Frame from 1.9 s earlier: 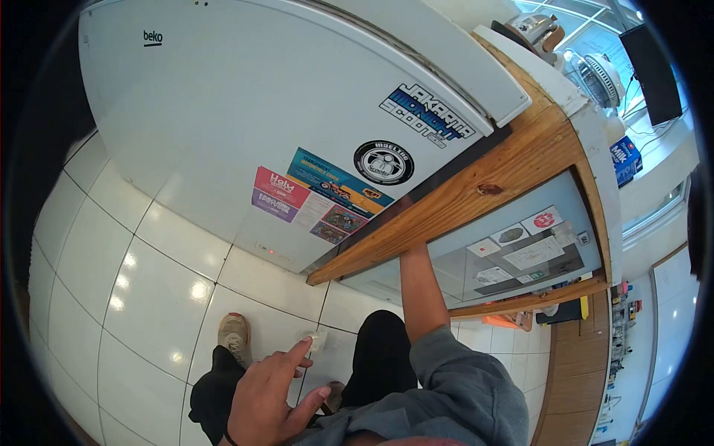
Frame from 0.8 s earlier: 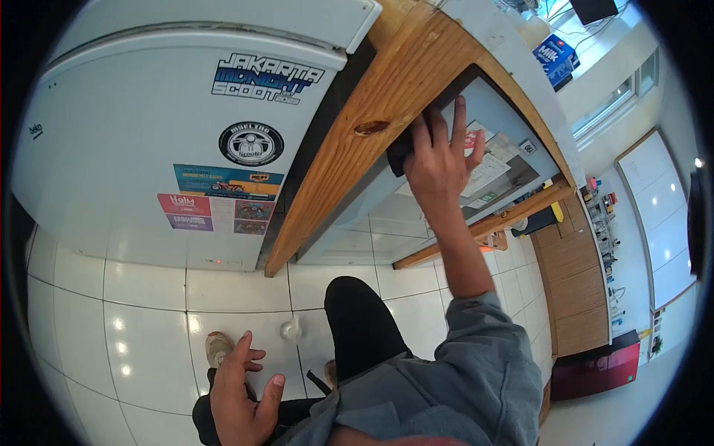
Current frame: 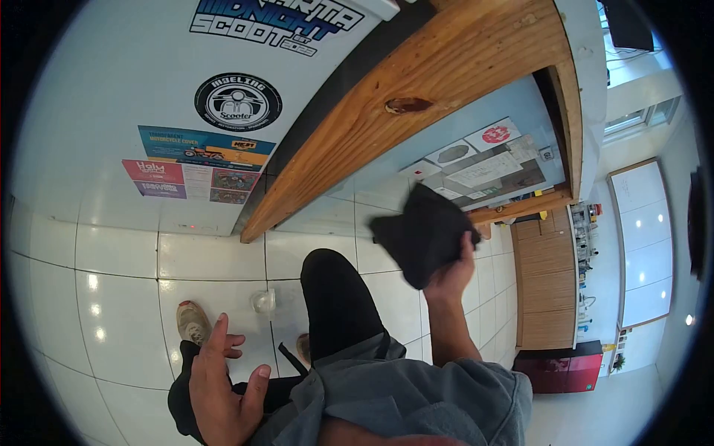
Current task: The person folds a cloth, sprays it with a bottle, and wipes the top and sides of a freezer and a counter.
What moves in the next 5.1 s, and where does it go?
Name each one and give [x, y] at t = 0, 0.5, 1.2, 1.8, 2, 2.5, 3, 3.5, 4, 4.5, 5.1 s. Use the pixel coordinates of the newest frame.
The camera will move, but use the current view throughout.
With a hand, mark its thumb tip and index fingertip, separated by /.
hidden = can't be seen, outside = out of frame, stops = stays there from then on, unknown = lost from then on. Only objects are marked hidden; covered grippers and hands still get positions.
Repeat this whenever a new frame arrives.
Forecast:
black cleaning cloth: [425, 234] [543, 109] [543, 99] [373, 165] [459, 93] [356, 159] [373, 146] [481, 53] [375, 104] [358, 105] [401, 88]
left hand: [267, 372]/[221, 318] [267, 377]/[225, 321] [255, 359]/[222, 291] [306, 353]/[312, 301] [305, 353]/[311, 297] [313, 363]/[313, 301] [303, 366]/[300, 299] [307, 363]/[300, 296] [314, 361]/[308, 295] stops
right hand: [471, 233]/[461, 220] [450, 104]/[464, 82] [439, 108]/[458, 76] [345, 169]/[347, 152] [443, 99]/[459, 86] [341, 176]/[345, 163] [334, 147]/[337, 136] [459, 17]/outside [375, 81]/[347, 61] [330, 88]/[327, 72] [355, 129]/[367, 110]

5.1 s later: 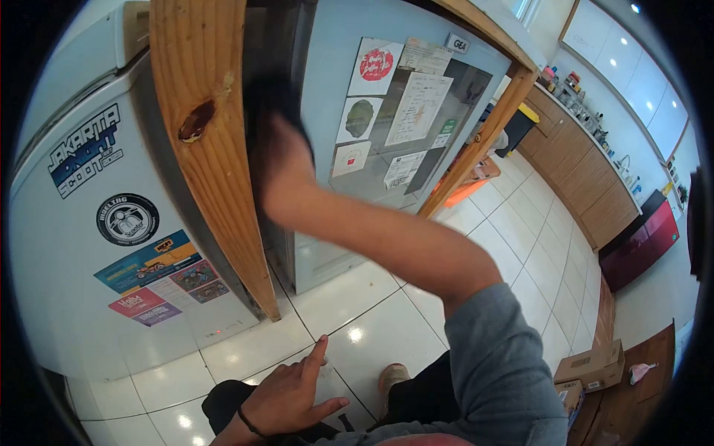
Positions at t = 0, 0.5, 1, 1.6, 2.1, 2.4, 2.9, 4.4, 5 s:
black cleaning cloth: [274, 103] [250, 140] [288, 206] [289, 234] [269, 85] [293, 250] hidden [365, 328] [363, 329]
clear spray bottle with white trigger: [316, 362] [316, 362] [316, 362] [316, 362] [316, 362] [316, 362] hidden [322, 360] [342, 367]
left hand: [349, 402]/[315, 340] [352, 400]/[322, 338] [337, 399]/[312, 335] [333, 399]/[309, 333] [329, 392]/[307, 329] [327, 402]/[308, 334] [335, 397]/[311, 335] [332, 363]/[310, 362] [347, 372]/[333, 366]
right hand: [261, 168]/[263, 143] [245, 185]/[245, 172] [293, 244]/[295, 239] [288, 254]/[286, 248] [288, 134]/[297, 125] [290, 267]/[290, 262] [256, 120]/[256, 107] [363, 324]/[359, 321] [361, 322]/[361, 322]

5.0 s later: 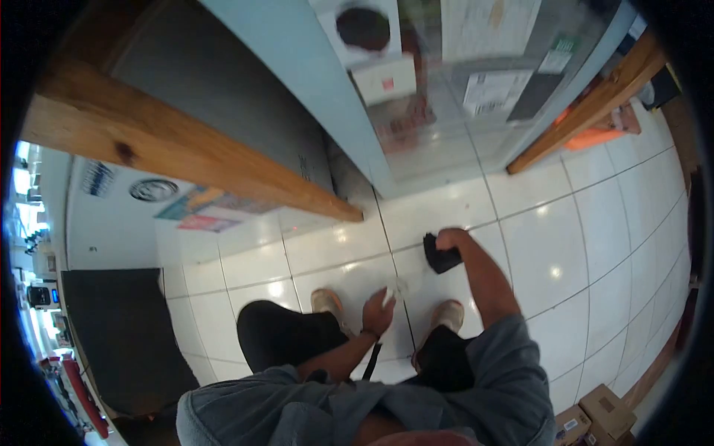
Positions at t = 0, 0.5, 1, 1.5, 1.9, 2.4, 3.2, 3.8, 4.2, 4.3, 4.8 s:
black cleaning cloth: [440, 255] [412, 307] [562, 352] hidden hidden hidden outside hidden hidden hidden outside
clear spray bottle with white trigger: [394, 292] [354, 345] hidden hidden hidden hidden hidden hidden [30, 167] [27, 167] hidden
left hand: [395, 300]/[387, 288] [345, 369]/[341, 347] unknown
right hand: [439, 248]/[441, 247] [414, 303]/[419, 302] [588, 328]/[567, 321] unknown

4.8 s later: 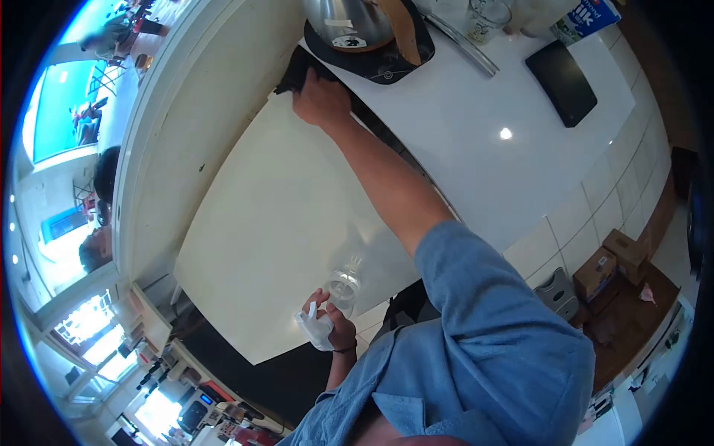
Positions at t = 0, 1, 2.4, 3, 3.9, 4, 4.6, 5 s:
black cleaning cloth: [301, 71] [421, 202] [326, 101] [438, 221] [286, 143] [279, 112] [266, 91] [193, 208]
clear spray bottle with white trigger: [331, 306] [331, 306] [327, 306] [328, 306] [267, 314] [266, 314] [253, 339] [238, 351]
left hand: [329, 304]/[319, 295] [325, 303]/[323, 303] [333, 303]/[319, 294] [334, 298]/[322, 292] [269, 305]/[259, 305] [268, 305]/[258, 304] [254, 331]/[245, 331] [240, 344]/[232, 346]
right hand: [297, 95]/[317, 70] [420, 232]/[437, 200] [328, 126]/[343, 96] [442, 249]/[453, 222] [313, 171]/[288, 145] [300, 137]/[277, 110] [271, 109]/[268, 88] [193, 215]/[197, 201]

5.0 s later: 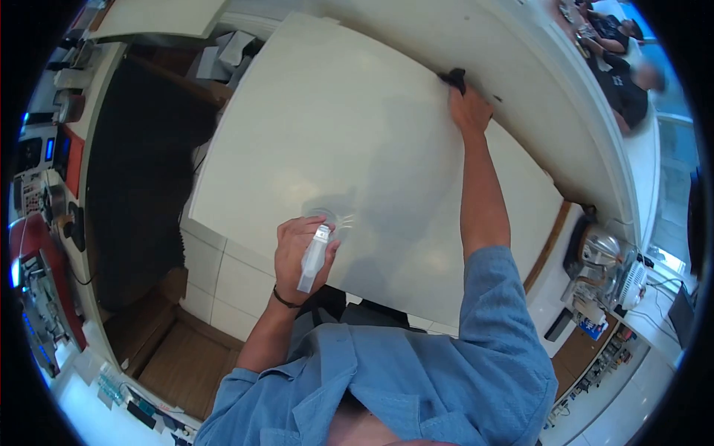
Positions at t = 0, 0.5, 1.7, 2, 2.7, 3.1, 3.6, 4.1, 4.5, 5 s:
black cleaning cloth: [455, 80] [343, 20] [508, 124] [388, 45] [243, 81] [196, 185] [305, 12] [194, 200] [229, 81] [327, 258]
clear spray bottle with white trigger: [318, 243] [307, 238] [297, 230] [304, 231] [307, 235] [304, 230] [301, 234] [299, 233] [291, 252] [241, 369]
left hand: [336, 240]/[328, 232] [317, 233]/[315, 229] [303, 225]/[299, 222] [316, 227]/[310, 221] [318, 244]/[309, 234] [315, 241]/[308, 231] [308, 242]/[304, 233] [319, 246]/[312, 230] [304, 261]/[291, 250] [245, 365]/[236, 364]
right hand: [456, 86]/[459, 84] [344, 28]/[358, 27] [503, 129]/[509, 129] [376, 63]/[389, 48] [240, 92]/[256, 80] [199, 187]/[209, 174] [297, 14]/[317, 4] [196, 207]/[202, 194] [245, 100]/[249, 79] [354, 285]/[327, 268]

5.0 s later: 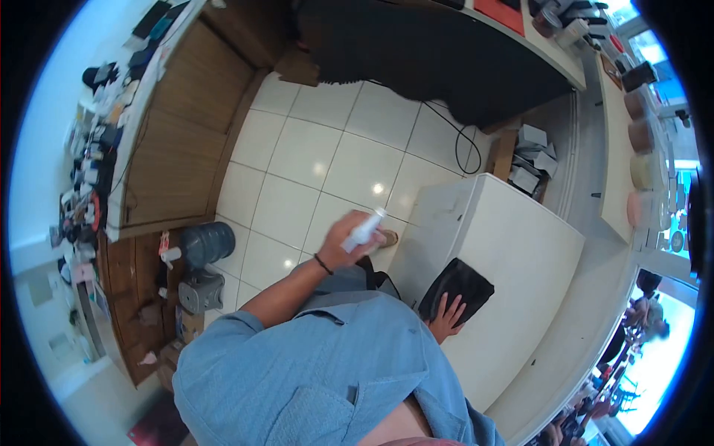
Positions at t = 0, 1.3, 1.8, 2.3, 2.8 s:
black cleaning cloth: [457, 292] [239, 333] [181, 346] [166, 396] [166, 400]
clear spray bottle with white trigger: [365, 232] [201, 400] [208, 430] [200, 441] outside
left hand: [375, 239]/[376, 228] [201, 398]/[197, 397] [203, 426]/[204, 427] [198, 441]/[200, 441] [184, 445]/[186, 445]
right hand: [433, 314]/[449, 293] [236, 334]/[246, 328] [171, 345]/[178, 339] [160, 395]/[164, 391] [159, 399]/[164, 397]

